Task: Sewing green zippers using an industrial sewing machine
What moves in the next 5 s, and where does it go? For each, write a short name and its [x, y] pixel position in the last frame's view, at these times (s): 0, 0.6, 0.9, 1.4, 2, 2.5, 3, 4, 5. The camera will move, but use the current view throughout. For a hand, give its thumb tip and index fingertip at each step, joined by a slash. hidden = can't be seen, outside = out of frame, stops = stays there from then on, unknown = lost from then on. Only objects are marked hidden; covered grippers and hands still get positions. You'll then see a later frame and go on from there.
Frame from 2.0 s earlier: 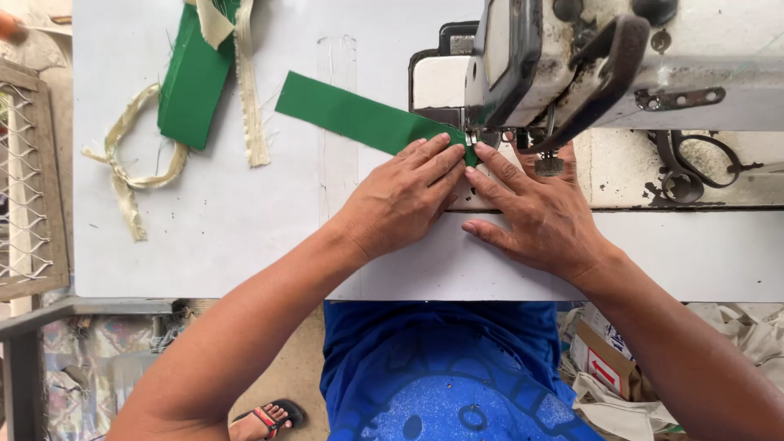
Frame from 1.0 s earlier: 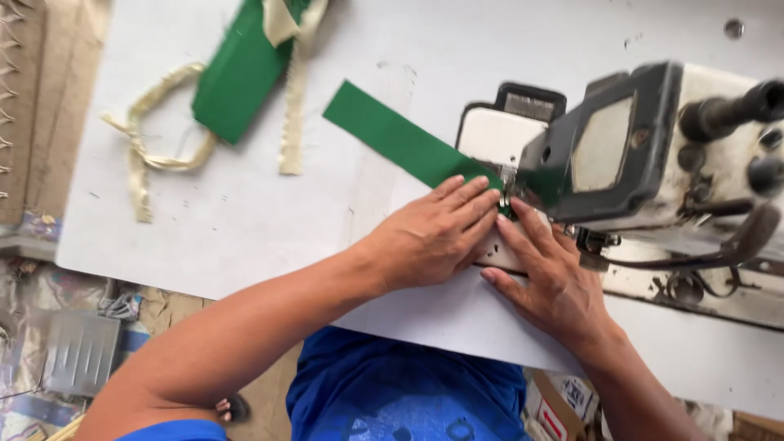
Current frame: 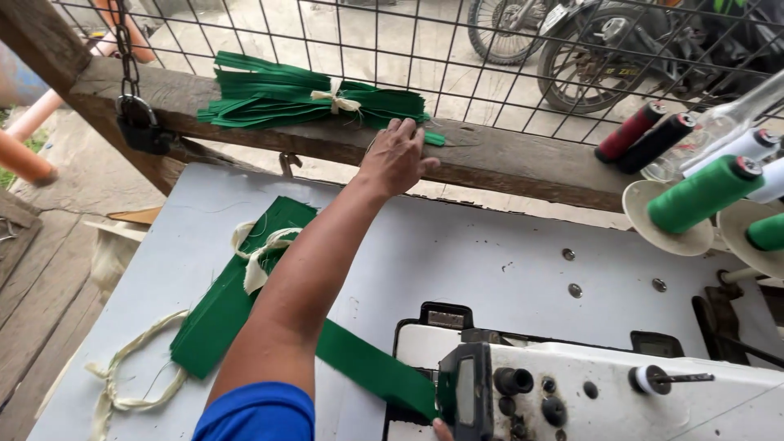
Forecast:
green fabric strip: [371, 367] [371, 367] [371, 367] [371, 367] [371, 367] [371, 367] [371, 367] [371, 367] [356, 362]
green zipper: [404, 130] [293, 75] [253, 81] outside outside outside outside outside outside
left hand: [438, 167]/[418, 141] [276, 64]/[264, 76] [230, 67]/[221, 57] outside outside/[424, 438] outside outside outside [421, 412]/[412, 411]

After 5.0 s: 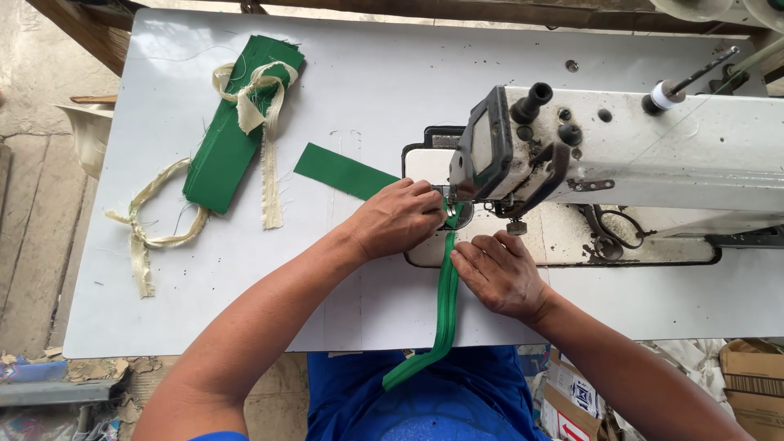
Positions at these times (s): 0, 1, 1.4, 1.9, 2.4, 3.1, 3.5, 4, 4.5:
green fabric strip: [371, 184] [367, 185] [370, 187] [368, 189] [368, 190] [372, 186] [371, 170] [372, 172] [377, 165]
green zipper: [446, 321] [435, 307] [437, 296] [436, 294] [435, 292] [435, 285] [418, 279] [422, 278] [428, 267]
left hand: [438, 218]/[429, 220] [442, 218]/[431, 220] [440, 221]/[429, 226] [439, 221]/[431, 225] [441, 227]/[427, 229] [439, 224]/[436, 227] [436, 210]/[439, 211] [436, 209]/[441, 209] [438, 202]/[447, 202]
right hand: [457, 259]/[453, 256] [443, 250]/[442, 246] [445, 245]/[446, 240] [453, 248]/[450, 241] [453, 244]/[452, 237] [453, 250]/[451, 236] [458, 249]/[441, 231] [443, 247]/[436, 219] [611, 283]/[601, 288]

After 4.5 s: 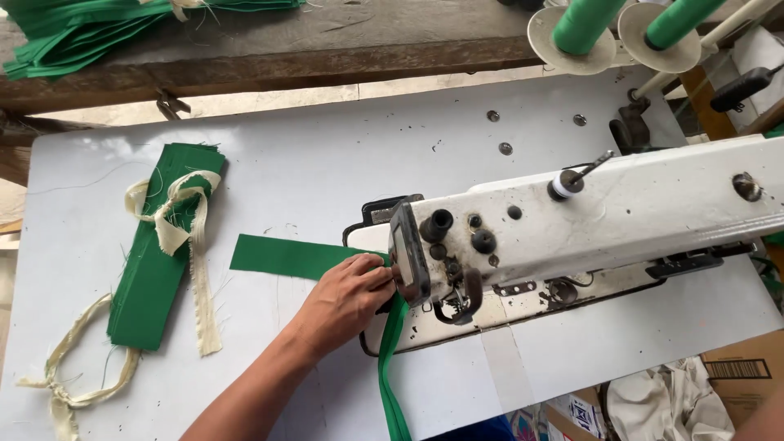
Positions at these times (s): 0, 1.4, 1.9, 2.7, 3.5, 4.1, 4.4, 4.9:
green fabric strip: [315, 262] [387, 387] [388, 390] [357, 389] [373, 378] [374, 379] [373, 381] [380, 372]
green zipper: [385, 364] [448, 369] [452, 378] [426, 378] [411, 381] stops
large black scissors: [555, 284] [555, 284] [555, 284] [555, 284] [550, 274] [519, 320] [512, 315] [505, 315]
left hand: [384, 290]/[392, 288] [387, 319]/[380, 312] [409, 325]/[389, 319] [392, 315]/[396, 305] [407, 308]/[401, 308] [407, 309]/[399, 307] [407, 309]/[397, 306] [411, 311]/[402, 312]
right hand: [567, 351]/[560, 356] [434, 309]/[431, 309] [423, 304]/[414, 298] [415, 332]/[407, 312] [478, 254]/[482, 247] [468, 304]/[445, 301] [463, 299]/[439, 296] [456, 301]/[440, 299]

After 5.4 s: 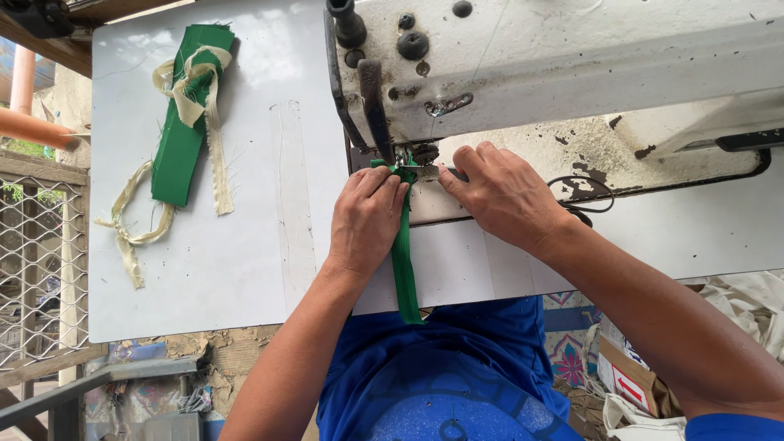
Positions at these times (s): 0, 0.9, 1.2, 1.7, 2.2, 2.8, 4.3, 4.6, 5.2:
green fabric strip: [371, 239] [357, 233] [349, 234] [353, 241] [371, 230] [387, 237] [373, 262] [373, 261] [366, 256]
green zipper: [402, 247] [404, 249] [406, 249] [409, 249] [410, 250] [410, 247] [395, 269] [401, 258] [400, 258]
large black scissors: [512, 187] [534, 184] [544, 167] stops
left hand: [406, 179]/[399, 181] [405, 186]/[401, 183] [404, 196]/[403, 185] [402, 206]/[401, 181] [404, 203]/[401, 176] [393, 239]/[364, 225] [396, 304]/[388, 316] [394, 323]/[382, 332] [378, 322]/[367, 333]
right hand: [463, 176]/[437, 168] [485, 161]/[463, 149] [452, 176]/[440, 164] [415, 191]/[404, 175] [415, 184]/[401, 169] [403, 231]/[401, 213] [393, 301]/[388, 286] [404, 191]/[408, 196] [398, 227]/[397, 217]

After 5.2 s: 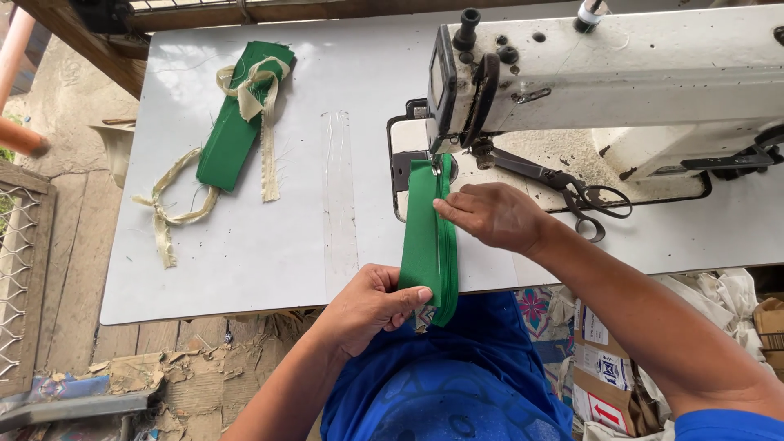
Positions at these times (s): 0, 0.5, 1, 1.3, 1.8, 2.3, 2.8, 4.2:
green fabric strip: [421, 235] [420, 230] [421, 228] [424, 226] [433, 223] [435, 210] [435, 217] [434, 230]
green zipper: [448, 240] [446, 239] [447, 237] [449, 235] [448, 245] [456, 238] [455, 222] [451, 231]
left hand: [430, 294]/[419, 306] [430, 291]/[418, 302] [437, 289]/[425, 301] [438, 284]/[428, 301] [438, 294]/[425, 216] [454, 229]/[465, 228] [467, 247]/[460, 243] [461, 311]/[439, 307]
right hand: [444, 216]/[442, 209] [438, 230]/[429, 221] [436, 255]/[443, 257] [436, 269]/[445, 269] [441, 260]/[463, 264] [458, 228]/[454, 216] [445, 202]/[425, 189] [450, 285]/[446, 281]

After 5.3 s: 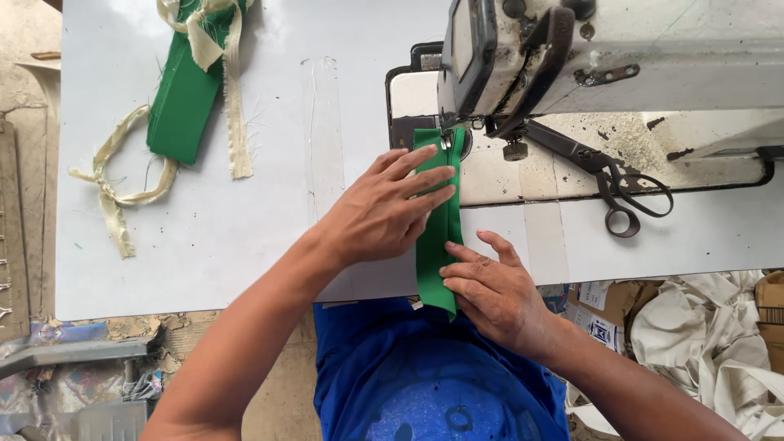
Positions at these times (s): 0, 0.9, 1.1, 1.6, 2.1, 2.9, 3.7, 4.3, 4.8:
green fabric strip: [436, 225] [441, 222] [442, 220] [441, 216] [436, 215] [433, 198] [427, 108] [423, 116] [426, 118]
green zipper: [454, 225] [460, 222] [460, 220] [458, 216] [457, 216] [454, 198] [448, 147] [448, 158] [449, 156]
left hand: [427, 208]/[452, 191] [441, 225]/[453, 189] [443, 228]/[452, 192] [447, 244]/[454, 207] [446, 253]/[451, 234] [432, 236]/[444, 216] [421, 165]/[424, 156] [457, 254]/[451, 235] [450, 248]/[447, 231]
right hand: [446, 289]/[443, 283] [453, 286]/[450, 281] [453, 286]/[450, 281] [453, 285]/[448, 279] [453, 286]/[448, 280] [450, 270]/[444, 265] [451, 188]/[444, 183] [440, 198]/[442, 192] [446, 205]/[444, 199]

